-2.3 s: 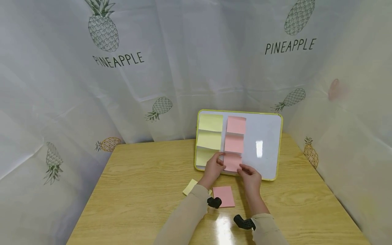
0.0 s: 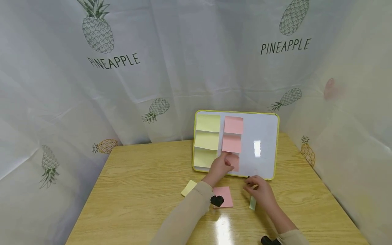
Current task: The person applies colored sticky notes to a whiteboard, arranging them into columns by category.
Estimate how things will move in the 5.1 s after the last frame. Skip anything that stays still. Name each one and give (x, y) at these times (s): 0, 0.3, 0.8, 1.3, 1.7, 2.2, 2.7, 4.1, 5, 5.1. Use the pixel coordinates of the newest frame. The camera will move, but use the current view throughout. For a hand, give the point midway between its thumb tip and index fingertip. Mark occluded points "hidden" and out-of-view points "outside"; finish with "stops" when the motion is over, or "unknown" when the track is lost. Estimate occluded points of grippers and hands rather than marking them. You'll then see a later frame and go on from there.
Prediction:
narrow green sticky note: hidden hidden hidden hidden hidden (254, 198) (254, 198) (255, 196) (258, 188) (258, 187)
left hand: (236, 163) (238, 163) (240, 164) (245, 173) (248, 185) (252, 203) (254, 207) (256, 204) stops
right hand: (247, 188) (249, 192) (254, 197) (256, 199) (257, 202) (256, 202) (255, 201) (260, 197) (260, 194) (260, 192)

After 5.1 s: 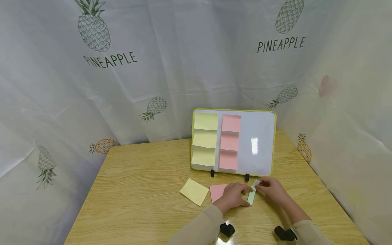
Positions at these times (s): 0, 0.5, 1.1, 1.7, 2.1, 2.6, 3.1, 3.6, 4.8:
narrow green sticky note: (255, 184) (254, 183) (255, 182) (256, 180) (256, 179) (256, 175) (258, 167) (257, 156) (251, 133)
left hand: (255, 201) (255, 201) (255, 202) (255, 202) (255, 202) (255, 202) (255, 202) (255, 202) (244, 151)
right hand: (258, 189) (257, 183) (259, 180) (259, 177) (260, 177) (260, 173) (262, 164) (262, 158) (255, 137)

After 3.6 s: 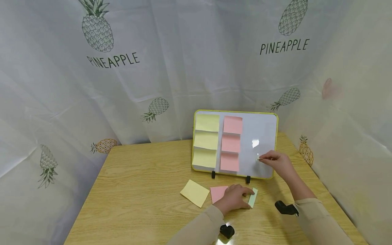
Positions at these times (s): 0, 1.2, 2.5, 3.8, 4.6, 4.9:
narrow green sticky note: (258, 158) (253, 134) (250, 128) (249, 126) stops
left hand: (256, 204) (245, 153) (242, 123) (249, 125) stops
right hand: (264, 160) (256, 139) (253, 131) stops

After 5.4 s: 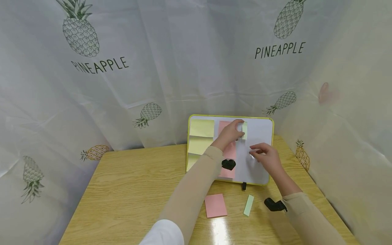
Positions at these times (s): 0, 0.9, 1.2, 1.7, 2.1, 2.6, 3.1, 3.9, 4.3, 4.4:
left hand: (247, 127) (250, 128) (250, 133) (249, 141) (249, 148) (245, 151) (248, 153) (248, 186) (247, 198) (247, 203)
right hand: (253, 151) (257, 168) (259, 173) (259, 176) (259, 179) (259, 182) (259, 184) (254, 196) (252, 206) (251, 208)

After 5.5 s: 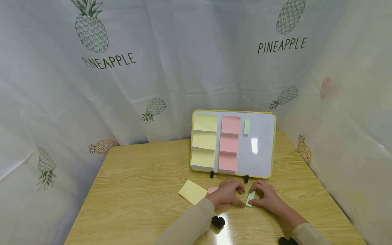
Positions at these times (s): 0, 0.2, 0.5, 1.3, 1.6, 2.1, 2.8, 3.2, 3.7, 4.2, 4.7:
narrow green sticky note: (251, 197) (252, 197) (252, 197) (252, 194) (253, 193) (253, 191) (255, 185) (255, 184) (256, 182) (256, 181) (257, 179)
right hand: (252, 202) (252, 201) (253, 199) (255, 193) (256, 191) (257, 191) (257, 190) (258, 187) (259, 184) (259, 182) (260, 180)

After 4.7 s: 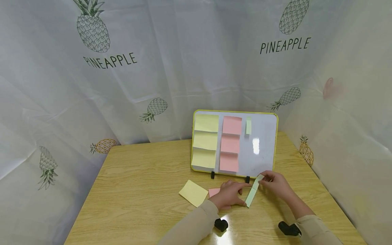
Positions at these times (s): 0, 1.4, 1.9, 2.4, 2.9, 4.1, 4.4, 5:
narrow green sticky note: (258, 180) (262, 175) (261, 170) (257, 167) (256, 161) (247, 147) stops
left hand: (253, 199) (253, 199) (252, 197) (253, 181) (249, 157) (245, 147) stops
right hand: (261, 181) (267, 176) (267, 171) (265, 169) (260, 165) (250, 150) stops

